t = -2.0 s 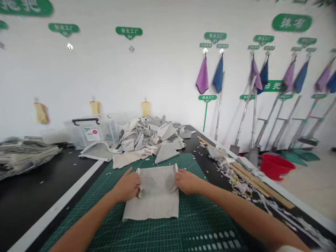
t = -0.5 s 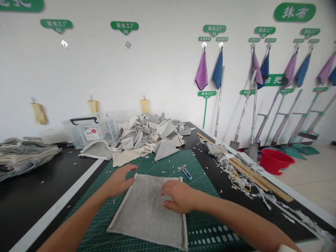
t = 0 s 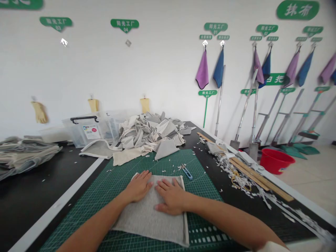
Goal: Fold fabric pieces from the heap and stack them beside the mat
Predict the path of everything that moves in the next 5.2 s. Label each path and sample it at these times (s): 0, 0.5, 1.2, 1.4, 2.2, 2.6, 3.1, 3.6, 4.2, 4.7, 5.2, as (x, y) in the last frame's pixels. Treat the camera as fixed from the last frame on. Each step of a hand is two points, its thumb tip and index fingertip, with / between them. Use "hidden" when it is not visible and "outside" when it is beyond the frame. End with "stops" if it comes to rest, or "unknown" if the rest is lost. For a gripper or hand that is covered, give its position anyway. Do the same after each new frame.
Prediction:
right hand: (157, 210)/(155, 187) (179, 184)/(180, 184) (182, 185)/(181, 184) (182, 185)/(182, 184) (179, 181)/(180, 182) (184, 162)/(186, 166) (180, 169)/(181, 169) (182, 171)/(179, 168) (181, 183)/(180, 178) (182, 172)/(180, 174) (183, 172)/(182, 175)

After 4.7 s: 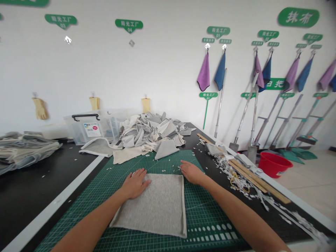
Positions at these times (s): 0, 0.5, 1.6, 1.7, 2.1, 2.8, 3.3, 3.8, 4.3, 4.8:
grey hemmed fabric piece: (154, 204) (154, 204) (154, 204) (154, 204) (154, 204) (154, 204) (154, 204) (154, 204) (151, 202) (147, 191)
right hand: (182, 171)/(180, 173) (183, 171)/(182, 174) (186, 212)/(183, 207) (185, 209)/(180, 203) (186, 207)/(183, 203) (178, 239)/(168, 206) (169, 231)/(164, 197) (163, 210)/(158, 193) (160, 214)/(156, 193) (152, 200)/(150, 184)

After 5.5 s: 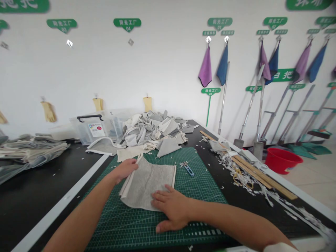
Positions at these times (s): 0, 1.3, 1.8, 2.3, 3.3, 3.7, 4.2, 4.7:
grey hemmed fabric piece: (149, 183) (163, 187) (164, 188) (164, 189) (162, 187) (162, 187) (161, 187) (150, 177)
left hand: (138, 169)/(140, 169) (169, 178)/(172, 177) (171, 180)/(173, 177) (177, 180)/(176, 175) (162, 176)/(157, 165) (159, 169)/(156, 172) (160, 170)/(158, 171) (140, 162)/(139, 167)
right hand: (160, 231)/(151, 202) outside/(155, 234) outside/(156, 251) outside (162, 226)/(157, 200) (156, 237)/(150, 205) (156, 247)/(144, 214) (155, 243)/(147, 213)

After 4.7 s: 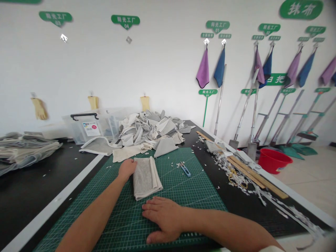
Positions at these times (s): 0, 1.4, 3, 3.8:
grey hemmed fabric piece: (146, 177) (51, 183) (39, 180) (39, 180)
cream fabric piece: (127, 153) (127, 153) (127, 149) (138, 152)
left hand: (136, 163)/(135, 167) (75, 179)/(73, 175) (122, 155)/(123, 157) (127, 134)/(129, 135)
right hand: (151, 246)/(143, 214) (150, 246)/(142, 215) (150, 218)/(141, 211) (151, 187)/(159, 157)

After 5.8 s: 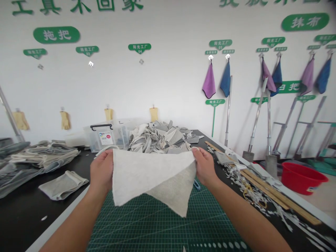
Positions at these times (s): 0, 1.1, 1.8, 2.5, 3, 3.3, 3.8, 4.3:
cream fabric piece: (155, 176) (168, 181) (158, 183) (157, 187) (158, 186) (158, 186) (158, 186) (155, 182)
left hand: (121, 154)/(123, 154) (161, 188)/(160, 180) (137, 172)/(136, 171) (139, 176)/(140, 172) (155, 172)/(158, 172) (159, 174)/(161, 174) (159, 178)/(158, 178) (154, 169)/(155, 169)
right hand: (193, 150)/(192, 156) (162, 212)/(162, 192) (164, 212)/(161, 199) (165, 212)/(161, 205) (159, 186)/(165, 186) unknown

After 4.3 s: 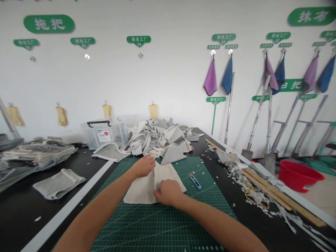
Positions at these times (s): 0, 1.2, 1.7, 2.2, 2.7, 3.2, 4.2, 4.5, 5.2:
cream fabric piece: (155, 183) (155, 159) (159, 170) (162, 191) (160, 195) (159, 195) (164, 199) (163, 198) (160, 196)
left hand: (153, 168)/(154, 168) (146, 149)/(147, 149) (148, 153)/(150, 152) (154, 180)/(157, 178) (148, 184)/(145, 185) (142, 185)/(141, 186) (154, 183)/(149, 183) (150, 180)/(148, 182) (146, 180)/(144, 180)
right hand: (155, 190)/(163, 188) (175, 154)/(174, 153) (178, 152)/(175, 151) (182, 182)/(178, 180) (171, 187)/(168, 183) (170, 177)/(170, 169) (179, 184)/(176, 177) (178, 184)/(180, 187) (180, 179)/(182, 182)

